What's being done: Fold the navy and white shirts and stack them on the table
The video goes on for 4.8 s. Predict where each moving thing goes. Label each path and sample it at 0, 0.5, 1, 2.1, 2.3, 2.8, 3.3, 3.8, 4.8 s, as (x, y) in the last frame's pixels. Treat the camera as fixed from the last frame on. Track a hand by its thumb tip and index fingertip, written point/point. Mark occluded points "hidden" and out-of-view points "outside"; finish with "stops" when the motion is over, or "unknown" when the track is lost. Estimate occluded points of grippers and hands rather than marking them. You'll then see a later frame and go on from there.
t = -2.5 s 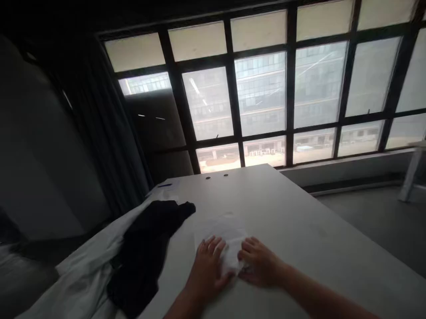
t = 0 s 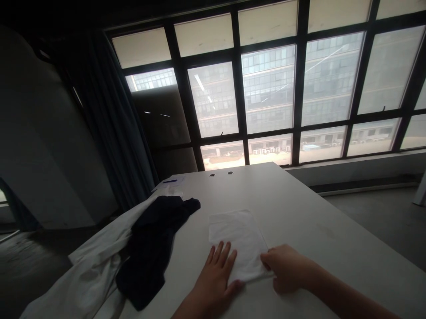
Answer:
folded white shirt: (238, 245) (235, 244) (244, 254) (249, 262) (251, 261) (247, 252) (248, 238) (247, 234) (251, 261)
left hand: (241, 285)/(239, 253) (237, 278)/(230, 246) (229, 274)/(227, 253) (259, 317)/(265, 276) outside/(264, 277) (247, 314)/(248, 286) (214, 271)/(232, 259) (213, 259)/(228, 248) (205, 226)/(199, 216)
right hand: (279, 281)/(270, 271) (242, 281)/(234, 251) (242, 300)/(244, 283) (256, 249)/(241, 233) (254, 252)/(247, 232) (259, 249)/(249, 246) (252, 283)/(247, 256) (278, 254)/(265, 243) (268, 207)/(269, 207)

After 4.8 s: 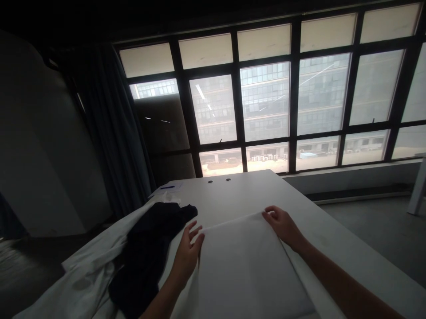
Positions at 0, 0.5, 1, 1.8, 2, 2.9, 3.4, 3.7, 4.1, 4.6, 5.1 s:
folded white shirt: (246, 269) (248, 266) (252, 275) (269, 228) (293, 216) (295, 199) (294, 198) (289, 196) (284, 195) stops
left hand: (203, 233)/(197, 223) outside/(247, 269) outside/(242, 268) (230, 284)/(230, 263) (229, 285)/(231, 268) (230, 285)/(234, 270) (232, 284)/(234, 269) (233, 284)/(235, 269) (233, 284)/(235, 270) (234, 284)/(236, 269) (184, 237)/(183, 228)
right hand: (264, 214)/(265, 214) (243, 266)/(239, 248) (262, 237)/(263, 225) (264, 236)/(263, 224) (292, 222)/(294, 213) (283, 214)/(285, 208) (278, 222)/(281, 211) (272, 219)/(274, 209) (270, 216)/(273, 207) (261, 236)/(261, 224) (256, 241)/(258, 229)

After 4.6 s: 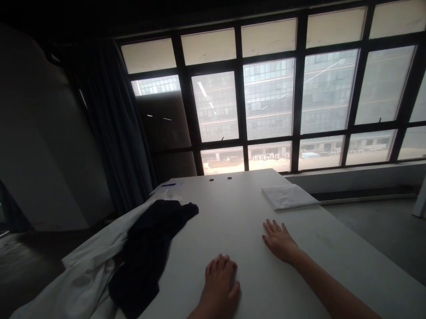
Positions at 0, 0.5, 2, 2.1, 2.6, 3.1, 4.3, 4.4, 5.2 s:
navy shirt: (148, 249) (148, 249) (241, 273) (242, 273) (256, 264) (248, 257) (227, 263) (227, 263) (230, 258)
left hand: (235, 285)/(237, 270) (185, 236)/(183, 227) (219, 270)/(221, 239) (219, 271)/(221, 239) (213, 260)/(211, 263) (176, 230)/(179, 227) (199, 278)/(195, 255) (199, 282)/(197, 263) (236, 277)/(241, 270)
right hand: (262, 236)/(263, 224) (258, 242)/(259, 229) (263, 256)/(250, 234) (266, 251)/(251, 234) (296, 203)/(293, 194) (306, 191)/(301, 185) (261, 256)/(260, 246) (252, 265)/(254, 253) (251, 294)/(232, 308)

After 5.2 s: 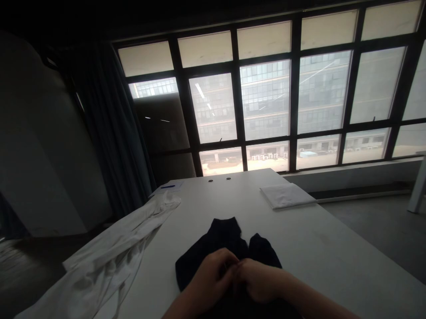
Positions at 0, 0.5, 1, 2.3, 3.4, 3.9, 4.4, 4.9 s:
navy shirt: (230, 255) (238, 252) (219, 252) (225, 252) (228, 261) (227, 262) (241, 274) (238, 271)
left hand: (236, 274)/(240, 267) (207, 256)/(202, 239) (190, 248)/(177, 239) (209, 261)/(206, 240) (207, 267)/(201, 245) (206, 256)/(202, 239) (211, 288)/(209, 277) (207, 238)/(200, 231)
right hand: (250, 290)/(232, 304) (272, 237)/(258, 228) (271, 252)/(263, 235) unknown

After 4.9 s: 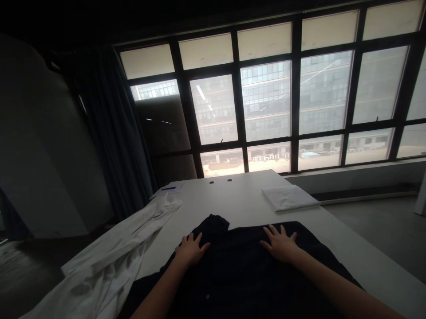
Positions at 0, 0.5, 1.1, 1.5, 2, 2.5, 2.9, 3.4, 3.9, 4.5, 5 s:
left hand: (208, 242)/(200, 234) (202, 230)/(198, 229) (213, 233)/(213, 227) (225, 244)/(222, 230) (227, 245)/(225, 231) (227, 239)/(224, 226) (226, 238)/(219, 225) (226, 240)/(218, 227) (199, 262)/(198, 249) (190, 282)/(189, 260) (184, 289)/(185, 260)
right hand: (261, 242)/(264, 230) (270, 232)/(272, 222) (293, 219)/(293, 217) (294, 224)/(290, 221) (289, 224)/(290, 220) (288, 224)/(289, 219) (288, 224)/(292, 220) (260, 236)/(266, 223) (265, 235)/(265, 227) (267, 280)/(261, 254) (303, 262)/(300, 241)

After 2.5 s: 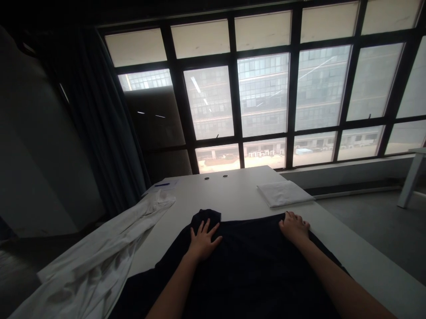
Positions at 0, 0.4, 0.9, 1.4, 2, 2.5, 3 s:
left hand: (222, 237)/(219, 223) (221, 235)/(214, 222) (220, 238)/(213, 224) (193, 261)/(191, 247) (183, 282)/(182, 258) (176, 289)/(178, 258) (183, 262)/(183, 242)
right hand: (283, 220)/(285, 215) (283, 220)/(287, 216) (255, 232)/(261, 219) (260, 232)/(260, 223) (262, 278)/(256, 251) (298, 258)/(295, 237) (290, 241)/(288, 225)

